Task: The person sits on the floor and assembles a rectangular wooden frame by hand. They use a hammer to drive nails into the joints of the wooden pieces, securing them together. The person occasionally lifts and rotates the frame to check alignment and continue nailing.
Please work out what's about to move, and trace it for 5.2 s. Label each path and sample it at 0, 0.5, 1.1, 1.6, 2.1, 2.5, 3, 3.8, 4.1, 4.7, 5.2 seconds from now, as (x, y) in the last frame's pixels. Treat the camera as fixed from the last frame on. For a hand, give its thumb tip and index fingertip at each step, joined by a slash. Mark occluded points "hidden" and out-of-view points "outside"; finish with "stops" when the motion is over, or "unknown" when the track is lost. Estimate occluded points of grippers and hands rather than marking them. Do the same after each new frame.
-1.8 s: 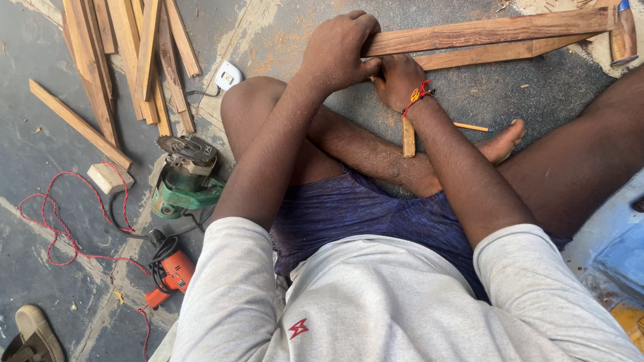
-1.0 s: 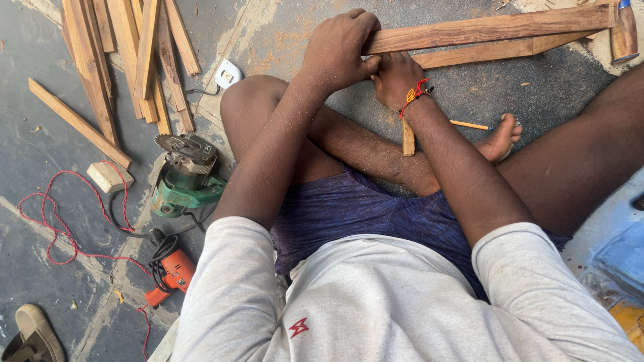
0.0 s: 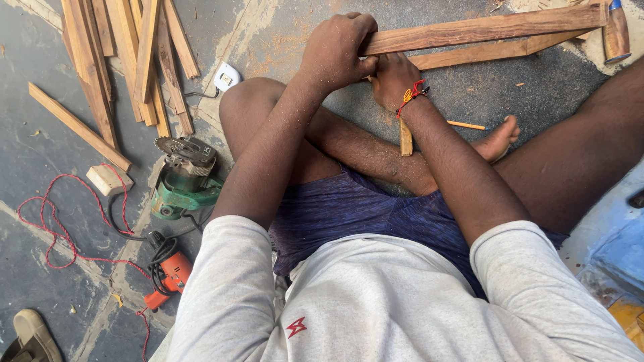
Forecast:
wooden-handled hammer: (406, 133) (406, 133) (414, 106) (403, 88) (406, 83) (403, 82) (402, 83) (400, 80) stops
right hand: (374, 80)/(379, 58) (395, 87)/(413, 72) (419, 121)/(420, 119) (425, 95)/(410, 76) (426, 90)/(412, 71) (426, 89)/(412, 70) (424, 87)/(412, 71) (423, 84)/(411, 70) stops

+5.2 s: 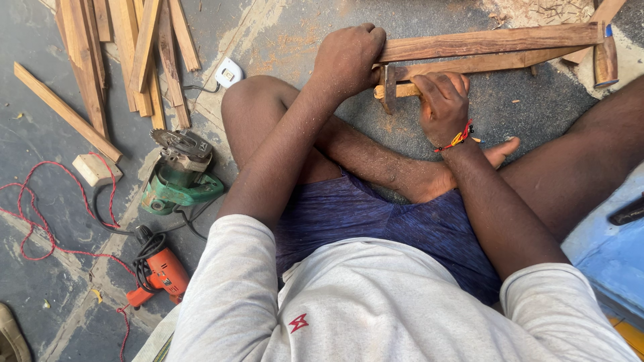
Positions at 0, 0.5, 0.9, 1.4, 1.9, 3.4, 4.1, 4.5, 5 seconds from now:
wooden-handled hammer: (406, 89) (412, 111) (408, 122) (410, 123) (411, 117) (412, 115) (411, 115) (415, 112) (411, 61)
left hand: (377, 69)/(368, 47) (390, 69)/(369, 50) (357, 44)/(377, 17) (363, 60)/(370, 61) (362, 49)/(365, 43) (382, 43)/(380, 41) (384, 44)/(384, 43) (385, 46)/(385, 45) (376, 52)/(377, 4)
right hand: (424, 88)/(416, 77) (432, 120)/(422, 102) (428, 134)/(417, 120) (424, 134)/(416, 123) (420, 136)/(417, 133) (418, 134)/(424, 130) (421, 135)/(422, 131) (426, 132)/(428, 131) (416, 85)/(424, 53)

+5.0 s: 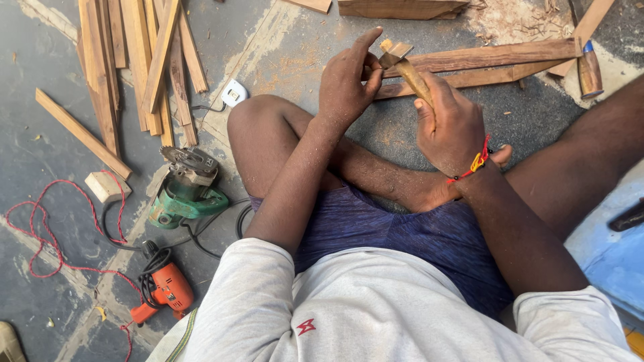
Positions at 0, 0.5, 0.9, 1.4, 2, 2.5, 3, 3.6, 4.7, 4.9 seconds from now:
wooden frame: (469, 61) (470, 62) (471, 62) (473, 62) (498, 65) (499, 69) (493, 73) (482, 76) (418, 81) (417, 86)
wooden-handled hammer: (411, 76) (403, 77) (409, 72) (408, 72) (445, 19) (442, 16) (434, 10) (429, 21) (436, 28) (438, 31)
left hand: (376, 68)/(377, 25) (374, 71)/(376, 27) (380, 67)/(377, 33) (380, 68)/(380, 37) (392, 74)/(386, 41) (391, 71)/(391, 51) (383, 70)/(382, 48) (382, 73)/(383, 56) (374, 53)/(365, 63) (385, 74)/(380, 62)
right hand: (416, 98)/(423, 69) (413, 103)/(421, 75) (418, 95)/(426, 63) (419, 99)/(427, 68) (442, 36)/(442, 24) (445, 36)/(441, 31) (433, 33)/(438, 23) (428, 41)/(437, 29) (435, 48)/(443, 36) (437, 48)/(445, 37)

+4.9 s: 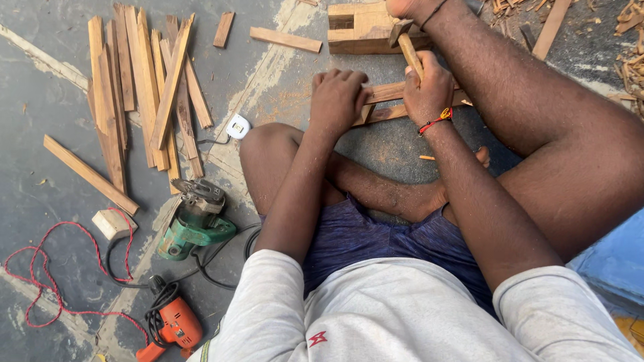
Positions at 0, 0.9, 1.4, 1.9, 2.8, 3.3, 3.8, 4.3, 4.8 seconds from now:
wooden frame: (396, 97) (396, 95) (397, 95) (462, 82) (456, 90) (455, 92) (442, 94) stops
wooden-handled hammer: (410, 53) (407, 52) (406, 53) (405, 54) (405, 55) (400, 56) (389, 102) (394, 89) (401, 84)
left hand: (369, 89)/(363, 79) (369, 106)/(364, 90) (368, 108)/(363, 91) (369, 109)/(364, 91) (350, 77)/(352, 76) (345, 88)/(345, 89) stops
right hand: (409, 67)/(415, 58) (409, 68)/(413, 60) (408, 68)/(412, 61) (408, 68)/(411, 62) (406, 72)/(411, 61) (403, 73)/(406, 62) (403, 121)/(403, 101) (407, 112)/(410, 88) (409, 108)/(414, 85)

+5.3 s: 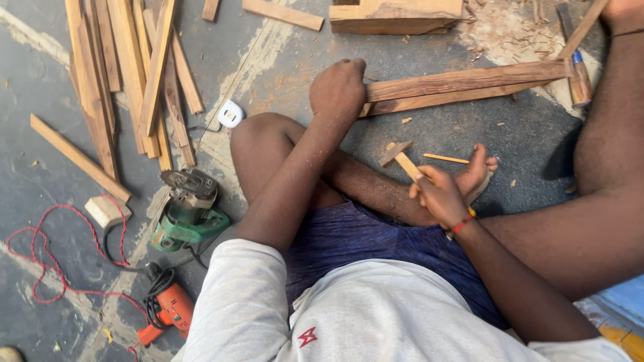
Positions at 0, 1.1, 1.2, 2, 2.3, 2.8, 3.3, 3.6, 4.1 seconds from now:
wooden frame: (459, 84) (465, 100) (466, 99) (422, 90) (421, 90) (450, 94) stops
wooden-handled hammer: (406, 165) (405, 182) stops
left hand: (354, 75)/(357, 78) (365, 94)/(359, 92) (368, 97)/(359, 94) (341, 77)/(343, 79) (345, 83)/(347, 81) (424, 41)/(431, 41) (528, 4)/(525, 11) (537, 19)/(537, 24) (544, 18)/(548, 19)
right hand: (416, 176)/(409, 173) (376, 113)/(380, 108) (375, 111)/(382, 106) (506, 140)/(509, 142) (501, 145)/(506, 139) (503, 160)/(509, 155) (494, 161)/(498, 154) (492, 161)/(495, 152) (493, 163)/(493, 149)

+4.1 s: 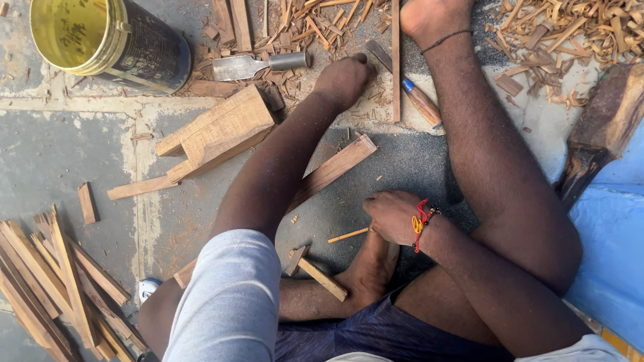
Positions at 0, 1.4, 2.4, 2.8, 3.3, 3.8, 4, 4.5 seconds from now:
wooden frame: (312, 184) (312, 184) (315, 169) (320, 165) (323, 168) (336, 151) (335, 155) (337, 156)
wooden-handled hammer: (316, 274) (316, 274) (310, 261) (304, 268) (293, 288) (284, 296) stops
left hand: (361, 79)/(368, 75) (251, 147)/(254, 144) (217, 233)/(214, 229) (221, 230)/(218, 227) stops
right hand: (378, 227)/(375, 211) (374, 219)/(387, 206) (324, 270)/(332, 254) (321, 271)/(330, 256) (308, 259)/(309, 244) (264, 213)/(267, 212) (259, 223)/(256, 219) (259, 222)/(257, 215)

